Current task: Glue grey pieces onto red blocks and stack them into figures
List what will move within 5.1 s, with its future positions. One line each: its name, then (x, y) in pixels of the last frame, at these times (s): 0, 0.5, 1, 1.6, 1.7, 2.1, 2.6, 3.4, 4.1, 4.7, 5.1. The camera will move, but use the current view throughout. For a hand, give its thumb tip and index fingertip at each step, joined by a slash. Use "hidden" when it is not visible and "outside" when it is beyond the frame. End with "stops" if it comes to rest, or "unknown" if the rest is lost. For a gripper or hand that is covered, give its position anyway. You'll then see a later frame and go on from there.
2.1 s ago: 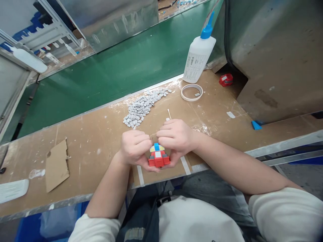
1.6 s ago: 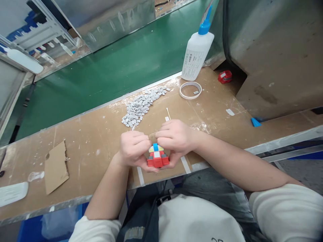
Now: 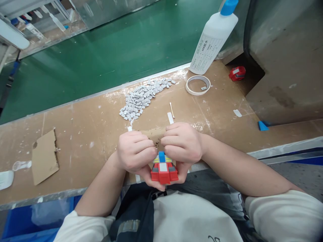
red toy block figure with blue and yellow top: (164, 168) (164, 168) (164, 164) (162, 155) (161, 154) (161, 151) (161, 149) (162, 151) (163, 152) (162, 152) (150, 132)
left hand: (173, 185)/(147, 162) (173, 188)/(147, 162) (174, 186)/(146, 159) (170, 181)/(146, 155) (168, 178)/(146, 154) (164, 170)/(147, 151) (165, 170)/(147, 151) (166, 173)/(147, 152) (170, 171)/(147, 153) (170, 174)/(147, 152) (158, 146)/(142, 129)
right hand: (166, 188)/(176, 157) (166, 190)/(177, 158) (164, 184)/(179, 155) (160, 173)/(176, 150) (161, 169)/(176, 149) (159, 166)/(175, 147) (157, 165)/(175, 146) (160, 168)/(173, 147) (161, 167)/(176, 147) (161, 170)/(176, 147) (155, 147)/(156, 131)

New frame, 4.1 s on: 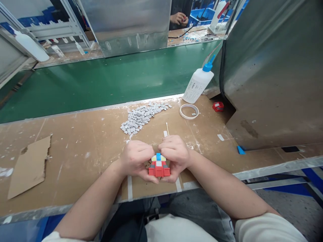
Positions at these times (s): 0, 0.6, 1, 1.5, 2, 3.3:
red toy block figure with blue and yellow top: (159, 165) (159, 166) (150, 146) (149, 137) (151, 137) (154, 78)
left hand: (165, 183)/(145, 165) (165, 185)/(145, 165) (156, 159)/(143, 143) (154, 142)/(150, 127) (155, 140)/(151, 131) (143, 125)/(145, 123)
right hand: (156, 181)/(171, 162) (156, 183)/(171, 162) (153, 160)/(154, 146) (146, 144)/(150, 142) (147, 144)/(151, 142) (151, 80)/(154, 79)

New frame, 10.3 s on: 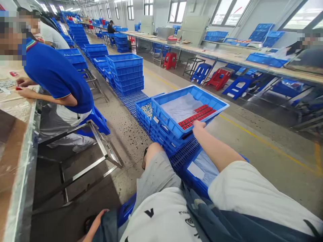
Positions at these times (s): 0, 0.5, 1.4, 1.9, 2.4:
blue tray of small yellow, blue and grey parts: (146, 110) (146, 110) (155, 106) (155, 107) (142, 113)
left hand: (111, 218)/(110, 218) (119, 184)/(118, 185) (145, 117)/(145, 119) (146, 113)/(145, 115) (126, 123)/(124, 125)
right hand: (196, 117)/(198, 118) (206, 125)/(208, 121) unknown

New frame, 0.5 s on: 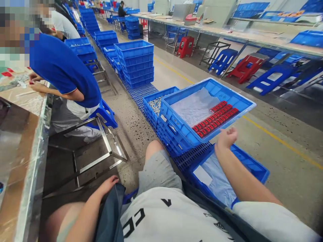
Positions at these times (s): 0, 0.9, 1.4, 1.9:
blue tray of small yellow, blue and grey parts: (158, 104) (164, 102) (164, 102) (149, 108)
left hand: (121, 181)/(120, 181) (152, 113)/(152, 115) (153, 109)/(152, 110) (132, 118)/(130, 119)

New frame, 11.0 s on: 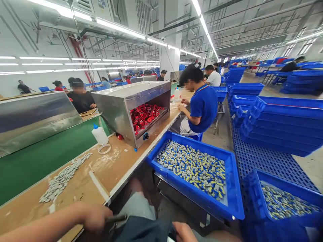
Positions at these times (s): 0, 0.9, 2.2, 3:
right hand: (173, 238)/(164, 235) (175, 237)/(170, 238) (174, 235)/(166, 234) (181, 204)/(178, 203)

